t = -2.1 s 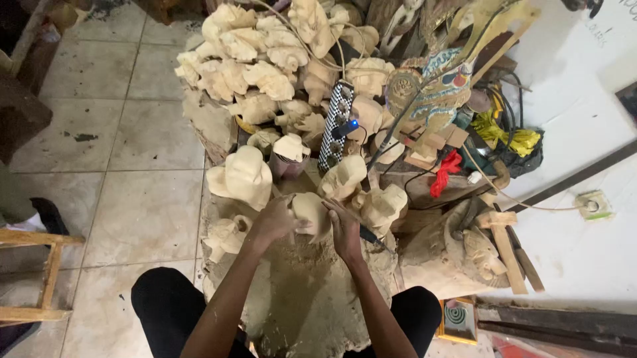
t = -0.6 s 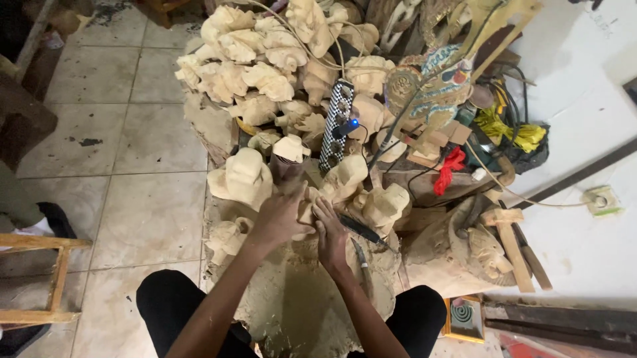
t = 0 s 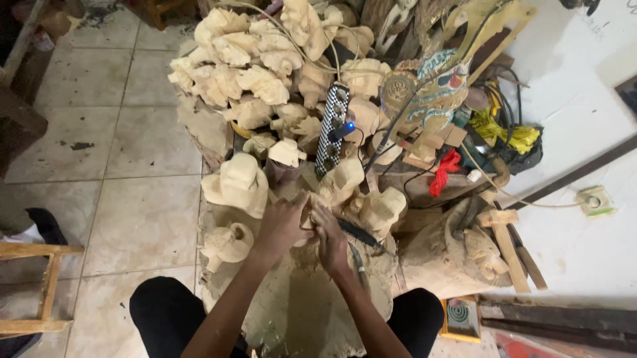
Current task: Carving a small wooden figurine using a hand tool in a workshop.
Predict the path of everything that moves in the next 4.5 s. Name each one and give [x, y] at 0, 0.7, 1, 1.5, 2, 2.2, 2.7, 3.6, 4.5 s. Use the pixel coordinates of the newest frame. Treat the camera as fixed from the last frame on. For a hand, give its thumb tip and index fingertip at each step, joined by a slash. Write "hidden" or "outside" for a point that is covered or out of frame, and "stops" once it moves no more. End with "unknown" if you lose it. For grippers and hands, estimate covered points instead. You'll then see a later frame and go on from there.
pale carved wooden figurine: [308, 217] [309, 219] [308, 217] [314, 226] [302, 223] [304, 222] [309, 226] stops
small piece of sandpaper: [316, 207] [316, 208] [317, 209] [336, 215] [318, 219] hidden hidden [323, 222] hidden
left hand: [313, 235]/[308, 196] [313, 237]/[305, 199] [309, 233]/[305, 197] [316, 227]/[296, 200] [312, 254]/[289, 206] [305, 250]/[294, 200] [308, 250]/[312, 201] [317, 247]/[294, 198] [319, 237]/[299, 199]
right hand: [316, 225]/[310, 211] [319, 221]/[315, 212] [314, 227]/[310, 212] [338, 219]/[331, 205] [316, 230]/[312, 219] [311, 227]/[308, 220] [334, 224]/[330, 212] [327, 222]/[322, 208] [312, 216]/[308, 208]

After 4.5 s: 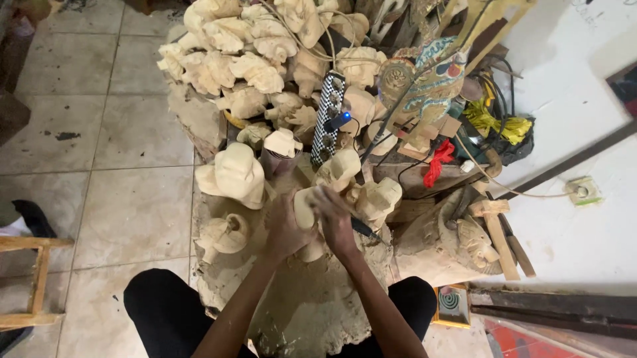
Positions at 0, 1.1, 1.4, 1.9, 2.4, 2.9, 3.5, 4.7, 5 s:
small piece of sandpaper: hidden hidden [325, 195] [319, 198] [312, 201] [313, 199] hidden [331, 210] [333, 208]
left hand: [319, 227]/[299, 189] [319, 229]/[299, 191] [321, 228]/[303, 188] [322, 227]/[303, 191] [323, 230]/[307, 190] [320, 232]/[305, 191] [320, 229]/[301, 187] [320, 243]/[297, 190] [307, 241]/[301, 198]
right hand: [312, 206]/[308, 199] [319, 199]/[316, 188] [323, 197]/[319, 184] [325, 210]/[323, 201] [313, 213]/[307, 203] [312, 212]/[304, 202] [322, 202]/[316, 193] [327, 204]/[320, 193] [331, 204]/[324, 194]

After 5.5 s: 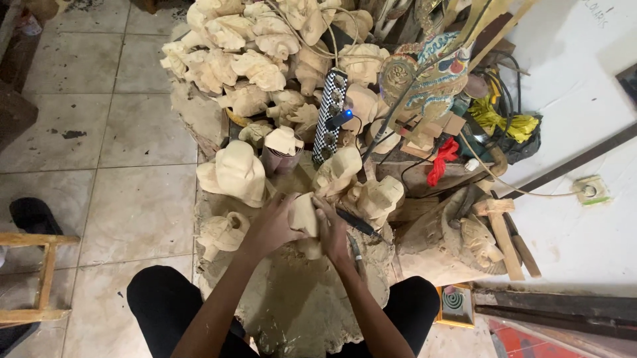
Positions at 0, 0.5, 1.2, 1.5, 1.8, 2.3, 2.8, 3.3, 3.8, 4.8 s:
left hand: [306, 238]/[299, 192] [310, 240]/[293, 198] [319, 227]/[302, 190] [321, 226]/[305, 190] [316, 227]/[306, 192] [314, 223]/[310, 189] [310, 223]/[306, 192] [318, 221]/[299, 190] stops
right hand: [318, 210]/[312, 199] [321, 211]/[317, 197] [322, 211]/[318, 201] [318, 213]/[315, 204] [305, 230]/[302, 221] [320, 215]/[319, 207] [316, 215]/[313, 212] [321, 211]/[314, 204] [316, 210]/[312, 203] [308, 219]/[307, 210]

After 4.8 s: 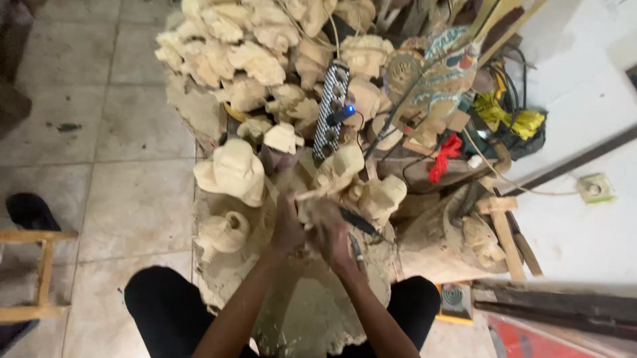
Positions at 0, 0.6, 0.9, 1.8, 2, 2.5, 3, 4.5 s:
small piece of sandpaper: hidden hidden [318, 210] [316, 214] [316, 216] [310, 218] [309, 215] [333, 215]
right hand: [309, 220]/[307, 211] [308, 218]/[312, 212] [320, 202]/[312, 198] [310, 221]/[305, 224] [316, 223]/[306, 223] [306, 238]/[300, 227] [312, 231]/[304, 224] [334, 208]/[328, 201]

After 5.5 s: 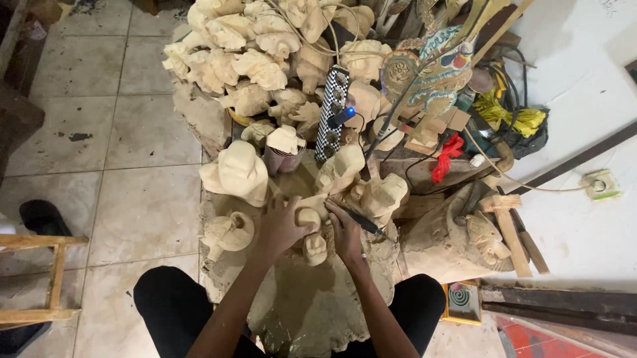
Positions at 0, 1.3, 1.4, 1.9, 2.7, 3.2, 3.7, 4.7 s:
small piece of sandpaper: [329, 215] [305, 212] [313, 209] [317, 209] [316, 206] [308, 206] [313, 207] [330, 209]
left hand: [315, 226]/[300, 196] [296, 205]/[290, 193] [293, 207]/[286, 196] [300, 206]/[291, 191] [298, 219]/[294, 199] [300, 220]/[295, 198] [319, 229]/[294, 196] [323, 237]/[304, 203]
right hand: [332, 211]/[328, 199] [302, 228]/[297, 219] [315, 216]/[310, 209] [319, 217]/[314, 206] [321, 209]/[313, 199] [305, 215]/[301, 209] [313, 209]/[309, 203] [332, 205]/[326, 195]

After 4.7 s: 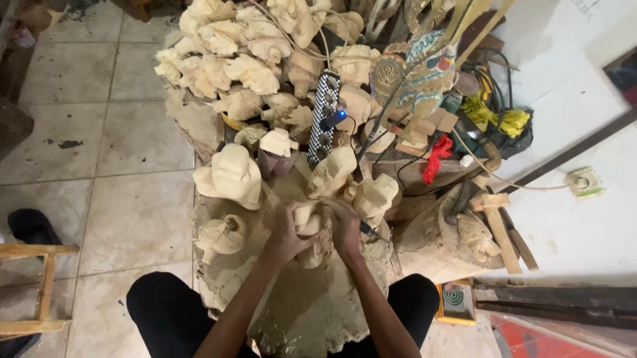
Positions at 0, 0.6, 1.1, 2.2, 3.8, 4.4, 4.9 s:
pale carved wooden figurine: [309, 225] [303, 203] [309, 204] [305, 208] [304, 208] [304, 207] [311, 205]
small piece of sandpaper: [325, 210] [323, 195] hidden hidden hidden hidden hidden
left hand: [319, 237]/[300, 204] [322, 227]/[291, 185] [317, 228]/[302, 192] [317, 228]/[295, 185] [314, 226]/[298, 192] [317, 225]/[300, 195] [316, 224]/[300, 189]
right hand: [327, 207]/[322, 196] [328, 194]/[319, 187] [306, 215]/[300, 209] [308, 204]/[304, 198] [314, 211]/[308, 205] [313, 204]/[306, 198] [335, 197]/[329, 188]

